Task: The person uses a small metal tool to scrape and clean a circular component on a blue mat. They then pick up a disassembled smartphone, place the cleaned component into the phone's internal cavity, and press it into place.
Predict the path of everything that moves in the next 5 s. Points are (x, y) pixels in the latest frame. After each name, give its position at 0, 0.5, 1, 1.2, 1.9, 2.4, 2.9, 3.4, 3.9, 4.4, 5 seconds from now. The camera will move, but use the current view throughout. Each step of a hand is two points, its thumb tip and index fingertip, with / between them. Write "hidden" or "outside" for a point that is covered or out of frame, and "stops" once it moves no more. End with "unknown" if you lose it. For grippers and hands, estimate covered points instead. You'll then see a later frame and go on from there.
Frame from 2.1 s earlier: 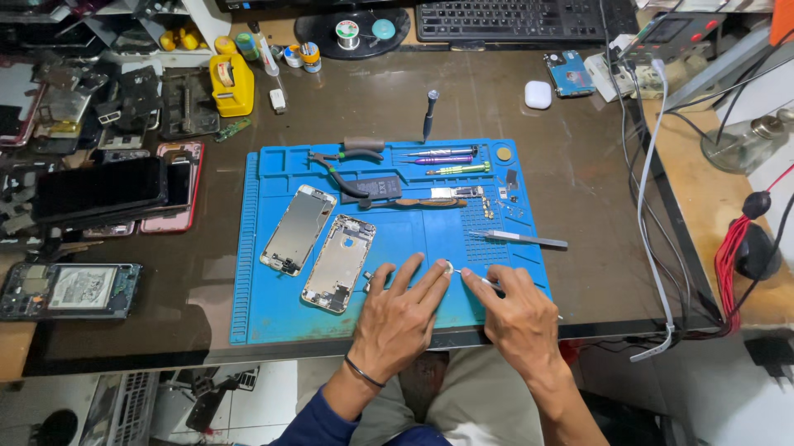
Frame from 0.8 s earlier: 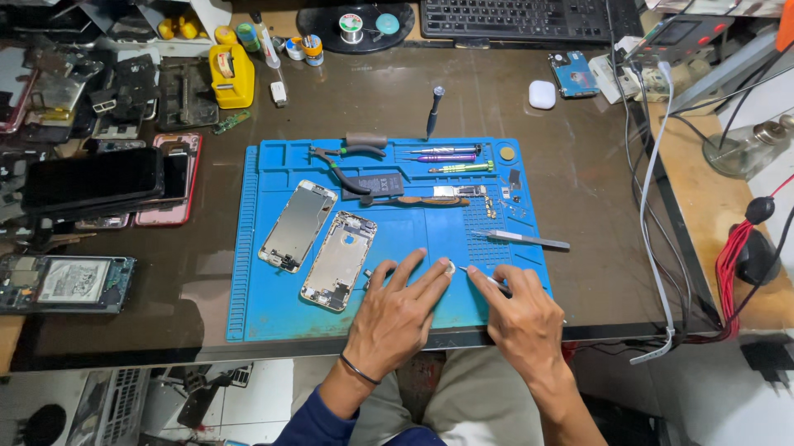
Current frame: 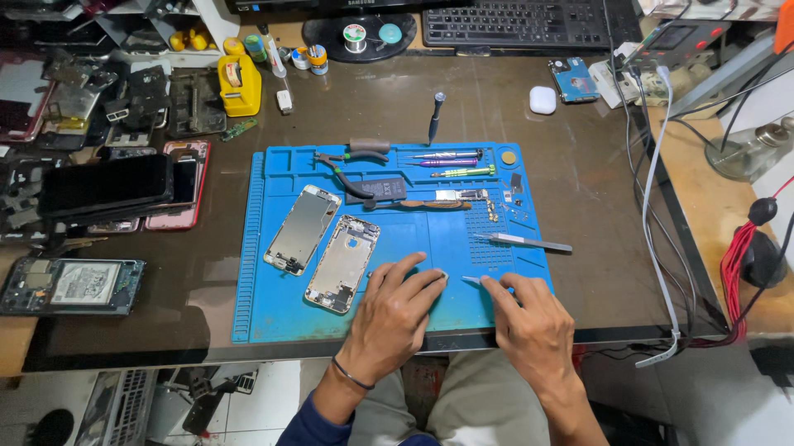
left hand: (427, 303)/(445, 278) (442, 319)/(455, 277) (437, 321)/(452, 282) (437, 321)/(451, 282) (437, 331)/(450, 290) (439, 329)/(450, 290) (438, 322)/(451, 289) stops
right hand: (502, 291)/(485, 279) (505, 297)/(488, 283) (493, 298)/(478, 285) (491, 298)/(476, 283) (491, 293)/(475, 279) (494, 295)/(474, 280) (489, 290)/(473, 276) (491, 287)/(472, 276) (494, 286)/(473, 276) (492, 286)/(472, 275) (485, 279)/(471, 272)

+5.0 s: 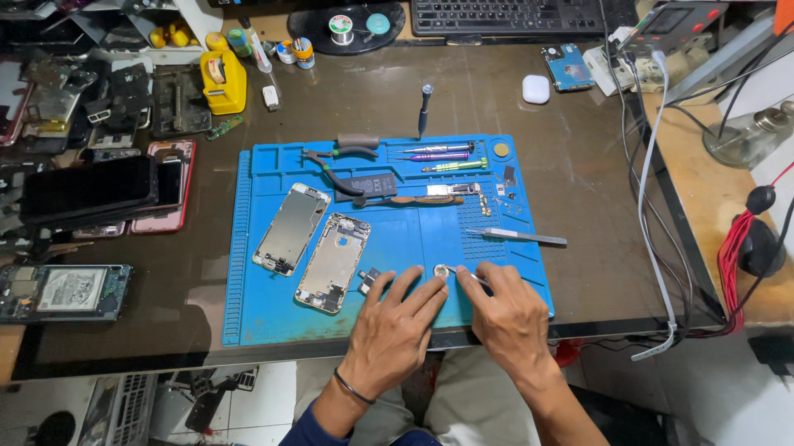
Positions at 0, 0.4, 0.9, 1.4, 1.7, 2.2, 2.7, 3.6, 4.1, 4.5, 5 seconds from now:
silver craft knife: (489, 285) (496, 281) (489, 257) (486, 259) (487, 268) stops
left hand: (431, 317)/(446, 288) (430, 306)/(445, 290) (444, 281)/(431, 266) (437, 282)/(431, 269) (430, 282)/(425, 268) (452, 280)/(439, 258) (430, 270)/(422, 252) (429, 274)/(421, 253) (426, 274)/(418, 253) (428, 274)/(424, 273) (428, 274)/(420, 272)
right hand: (476, 277)/(462, 269) (491, 277)/(471, 264) (483, 257)/(467, 248) (453, 259)/(449, 263) (450, 258)/(456, 267) (452, 270)/(452, 272) (445, 274)/(442, 281) (433, 279)/(432, 272) (437, 276)/(433, 280) (443, 274)/(438, 279) (447, 273)/(439, 278)

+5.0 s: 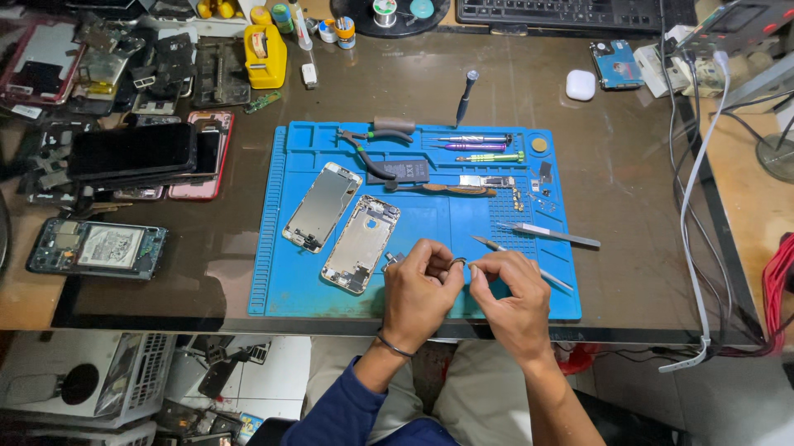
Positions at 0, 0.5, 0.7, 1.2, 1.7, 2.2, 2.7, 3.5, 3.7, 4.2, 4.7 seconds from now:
left hand: (457, 265)/(449, 262) (454, 262)/(458, 249) (453, 261)/(458, 256) (458, 266)/(465, 258) (459, 268)/(465, 260) (459, 267)/(464, 261) (457, 265)/(464, 254) (458, 266)/(464, 262) (459, 264)/(465, 256) (452, 267)/(455, 257) (447, 258)/(456, 242)
right hand: (478, 265)/(470, 269) (479, 265)/(475, 270) (481, 268)/(473, 271) (491, 262)/(483, 267) (488, 266)/(481, 270) (502, 261)/(492, 263) (496, 262)/(489, 263) (490, 267)/(484, 270) (484, 267)/(477, 264) (472, 272)/(468, 267) (473, 271)/(471, 267)

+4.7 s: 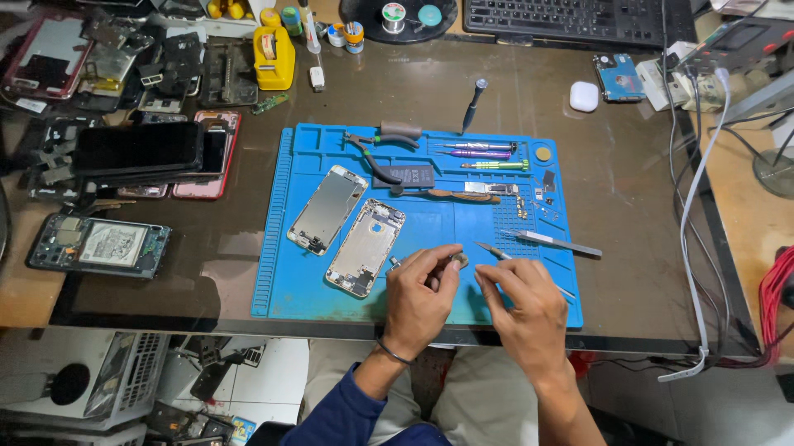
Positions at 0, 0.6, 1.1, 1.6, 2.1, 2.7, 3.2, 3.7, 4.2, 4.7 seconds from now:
small round metal component: (459, 259) (442, 251) (414, 254) (460, 274) (471, 267) (483, 269) (483, 260) (479, 265) stops
silver craft knife: (526, 270) (526, 270) (526, 270) (526, 270) (526, 270) (526, 270) (532, 254) (537, 260) stops
left hand: (453, 263)/(462, 247) (437, 258)/(434, 242) (410, 262)/(405, 246) (454, 282)/(464, 266) (462, 273)/(473, 256) (476, 272)/(479, 264) (476, 264)/(476, 255) (458, 263)/(468, 259) (459, 286)/(471, 270) (462, 289)/(477, 270)
right hand: (479, 276)/(477, 273) (501, 280)/(500, 275) (497, 297)/(490, 308) (588, 361)/(588, 362) (657, 427)/(641, 403) (563, 320)/(557, 304) (529, 255)/(529, 253) stops

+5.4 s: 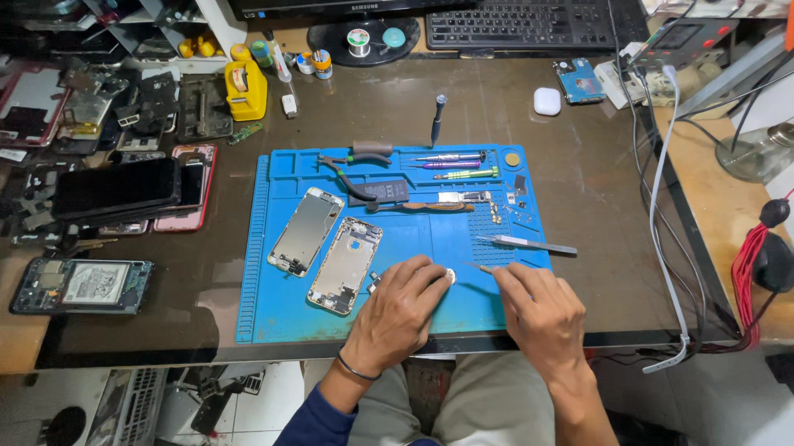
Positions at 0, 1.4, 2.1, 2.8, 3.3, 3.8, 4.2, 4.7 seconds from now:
silver craft knife: (514, 281) (501, 295) (501, 295) (493, 299) (491, 299) (500, 286) (502, 281) (499, 287)
right hand: (502, 280)/(495, 272) (499, 296)/(476, 282) (501, 294)/(476, 280) (501, 305)/(474, 284) (492, 299)/(471, 285) (502, 282)/(474, 275) (504, 276)/(474, 272) (500, 283)/(471, 275)

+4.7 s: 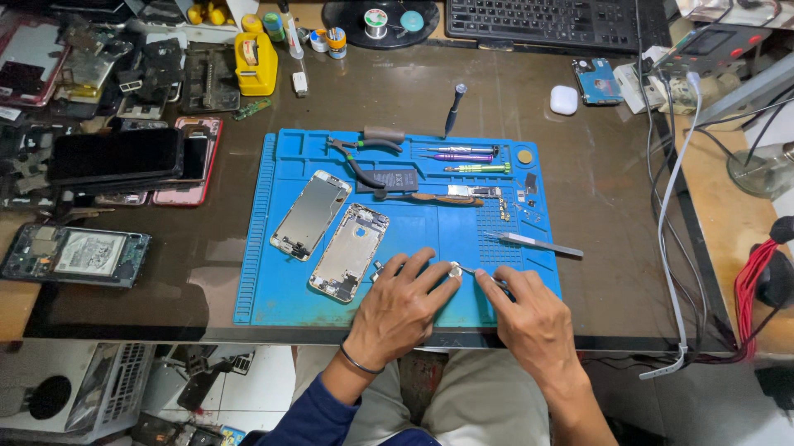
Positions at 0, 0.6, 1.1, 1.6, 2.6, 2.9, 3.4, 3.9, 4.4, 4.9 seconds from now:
left hand: (432, 292)/(456, 279) (433, 284)/(444, 262) (435, 288)/(453, 277) stops
right hand: (507, 283)/(478, 273) (509, 303)/(483, 286) (503, 301)/(481, 283) (503, 299)/(480, 283) (506, 300)/(479, 285) (503, 300)/(478, 283) stops

